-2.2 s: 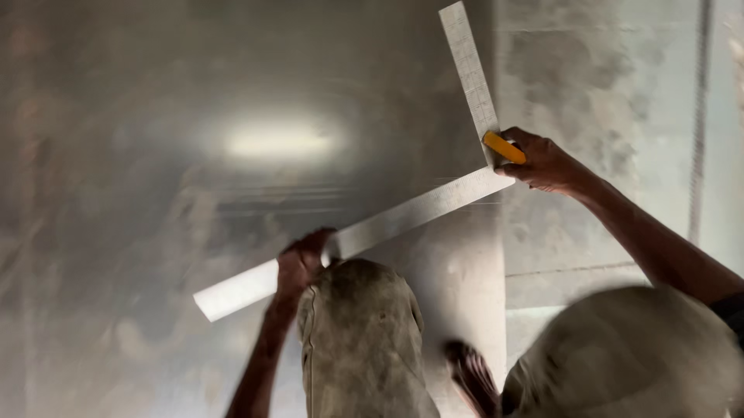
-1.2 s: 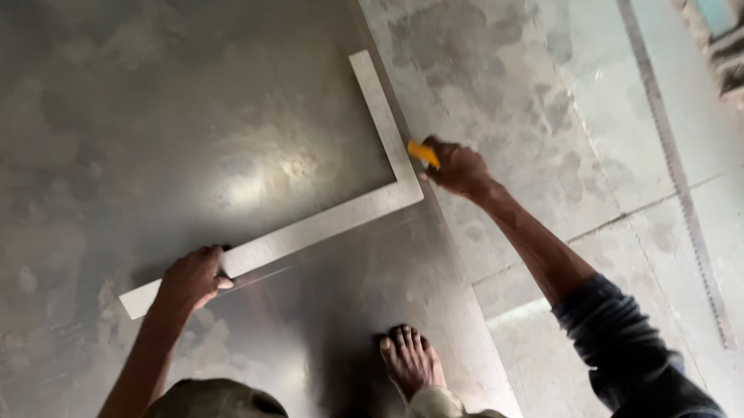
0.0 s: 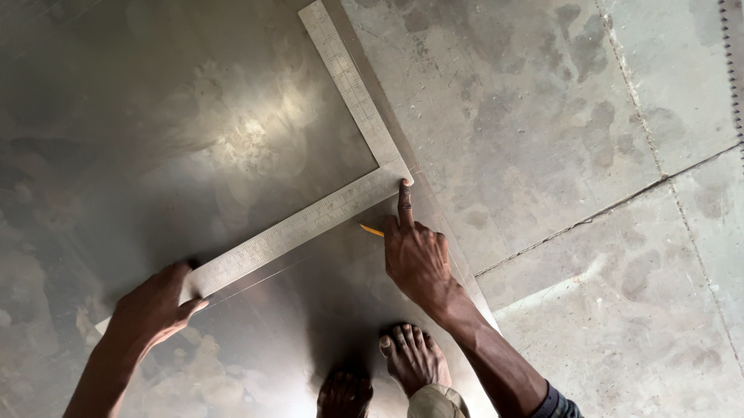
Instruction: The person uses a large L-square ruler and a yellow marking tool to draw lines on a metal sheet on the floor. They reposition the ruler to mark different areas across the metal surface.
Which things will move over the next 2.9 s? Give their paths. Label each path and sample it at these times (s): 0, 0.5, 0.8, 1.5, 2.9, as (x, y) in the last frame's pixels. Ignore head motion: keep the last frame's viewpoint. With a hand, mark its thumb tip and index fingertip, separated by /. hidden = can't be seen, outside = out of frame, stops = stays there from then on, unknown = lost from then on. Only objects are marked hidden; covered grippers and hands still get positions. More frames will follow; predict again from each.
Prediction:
steel L-square ruler: (312, 221) (312, 219) (312, 219) (316, 219) (300, 231)
yellow marking tool: (373, 231) (376, 233) (375, 232) (372, 246) hidden
left hand: (203, 304)/(188, 275) (174, 312)/(154, 291) (172, 310)/(155, 287) (173, 302)/(155, 289) (162, 308)/(147, 297)
right hand: (394, 233)/(400, 233) (395, 235)/(395, 228) (395, 237)/(392, 227) (376, 253)/(360, 242) (394, 173)/(401, 159)

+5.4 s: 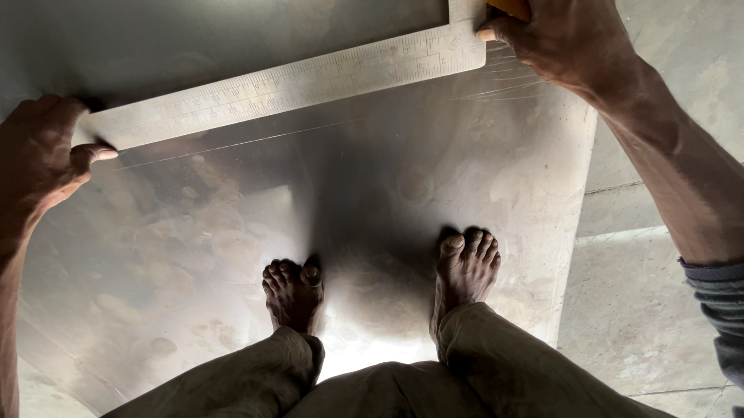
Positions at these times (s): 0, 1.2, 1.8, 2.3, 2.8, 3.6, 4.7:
steel L-square ruler: (331, 77) (336, 77) (314, 85) (317, 82) (310, 88) (311, 209) (310, 210)
yellow marking tool: (509, 8) (448, 96) (434, 93) (466, 48) (501, 1) (500, 111) hidden
left hand: (111, 150)/(78, 123) (112, 151)/(79, 122) (90, 146)/(71, 112) (108, 150)/(81, 114) (119, 158)/(84, 125) (141, 251)/(131, 236) (143, 248)/(126, 235)
right hand: (483, 28)/(503, 7) (435, 94)/(443, 86) (433, 107)/(438, 90) (448, 165)/(445, 152) (473, 38)/(489, 18) (502, 105)/(503, 102) (452, 190)/(442, 144)

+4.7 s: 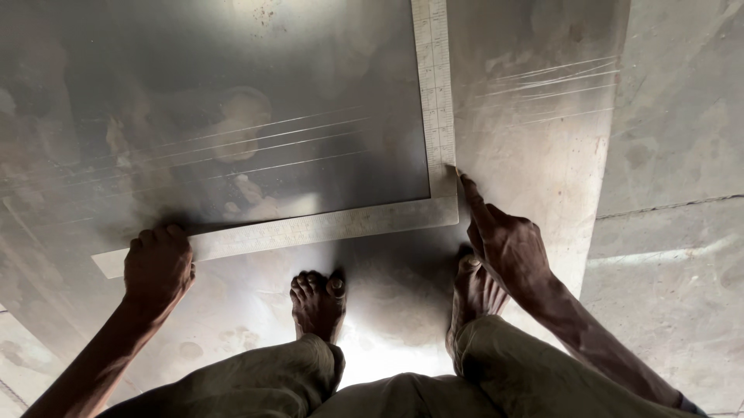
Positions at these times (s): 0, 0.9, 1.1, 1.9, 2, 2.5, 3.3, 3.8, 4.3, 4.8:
steel L-square ruler: (335, 226) (326, 118) (324, 119) (337, 123) (340, 122) (330, 123) (316, 123) (306, 118) (316, 124) (326, 127)
yellow marking tool: hidden (470, 31) (465, 30) (468, 39) (470, 40) (464, 46) (482, 49) (484, 38) (495, 55) (450, 83)
left hand: (182, 257)/(170, 245) (160, 184)/(124, 149) (159, 183)/(120, 157) (165, 185)/(124, 166) (165, 186)/(123, 168) (149, 187)/(112, 158) (103, 170)/(93, 156) (109, 170)/(89, 157) (110, 167)/(98, 148) (90, 187)/(76, 154)
right hand: (473, 214)/(466, 172) (461, 57)/(469, 33) (464, 70)/(481, 35) (461, 76)/(474, 27) (468, 78)/(474, 37) (466, 95)/(476, 36) (481, 90)/(493, 32) (479, 87)/(512, 14) (478, 96)/(496, 29) (475, 80)/(487, 91)

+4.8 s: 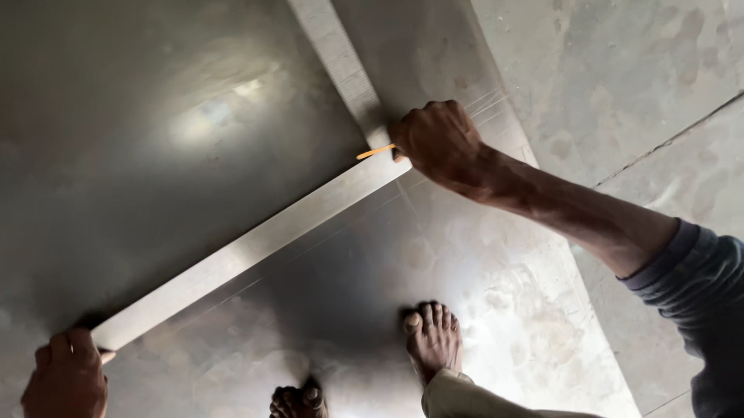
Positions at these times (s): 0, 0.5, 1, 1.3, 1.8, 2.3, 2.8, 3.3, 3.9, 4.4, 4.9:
steel L-square ruler: (291, 223) (284, 223) (289, 215) (291, 207) (301, 207) (276, 224) (259, 241) (261, 239) (265, 229) (265, 232) (268, 235)
yellow marking tool: (377, 151) (425, 69) (435, 97) (447, 67) (368, 207) (320, 291) (219, 402) (257, 279) (249, 279) (242, 280) (290, 338)
left hand: (93, 364)/(72, 337) (100, 352)/(73, 348) (92, 358)/(70, 338) (88, 353)/(72, 331) (102, 349)/(77, 332) (105, 349)/(84, 332) (99, 350)/(82, 332) (98, 358)/(81, 333) (100, 351)/(70, 329) (109, 345)/(75, 335) (112, 343)/(68, 332)
right hand: (395, 141)/(408, 146) (457, 39)/(443, 42) (454, 108)/(447, 100) (466, 87)/(464, 81) (339, 247)/(335, 240) (309, 289)/(308, 278) (242, 411)/(231, 396) (255, 285)/(250, 275) (284, 346)/(281, 336) (246, 287)/(242, 278) (291, 344)/(296, 330)

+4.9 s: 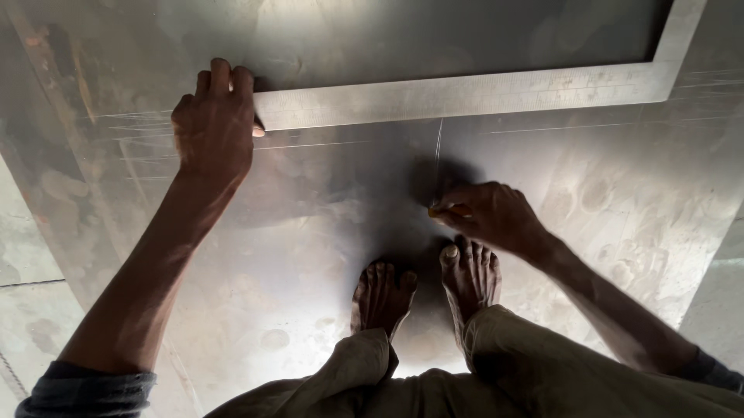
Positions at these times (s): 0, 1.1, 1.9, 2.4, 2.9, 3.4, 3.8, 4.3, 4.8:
yellow marking tool: (435, 211) (423, 136) (420, 136) (417, 136) (446, 135) (476, 135) (467, 127) (472, 128) (463, 125)
left hand: (258, 124)/(240, 82) (240, 119)/(236, 81) (247, 110)/(238, 77) (252, 126)/(241, 92) (249, 110)/(242, 81) (245, 118)/(238, 85) (255, 125)/(241, 88) stops
right hand: (437, 217)/(442, 207) (418, 139)/(417, 129) (408, 214)/(407, 208) (412, 142)/(415, 129) (423, 226)/(415, 214) (468, 140)/(468, 126) stops

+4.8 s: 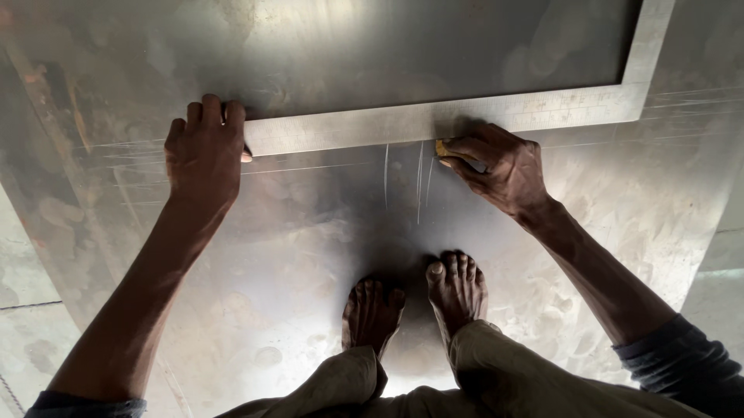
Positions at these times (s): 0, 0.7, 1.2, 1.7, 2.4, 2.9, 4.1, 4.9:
yellow marking tool: (444, 149) (462, 154) (445, 149) (432, 192) (411, 156) (405, 152) (380, 238) hidden
right hand: (444, 161)/(450, 148) (455, 191)/(452, 181) (441, 159)/(449, 147) (434, 202)/(424, 197) (402, 162)/(403, 151) (397, 156)/(399, 149) (386, 246)/(381, 231) (624, 91)/(657, 65)

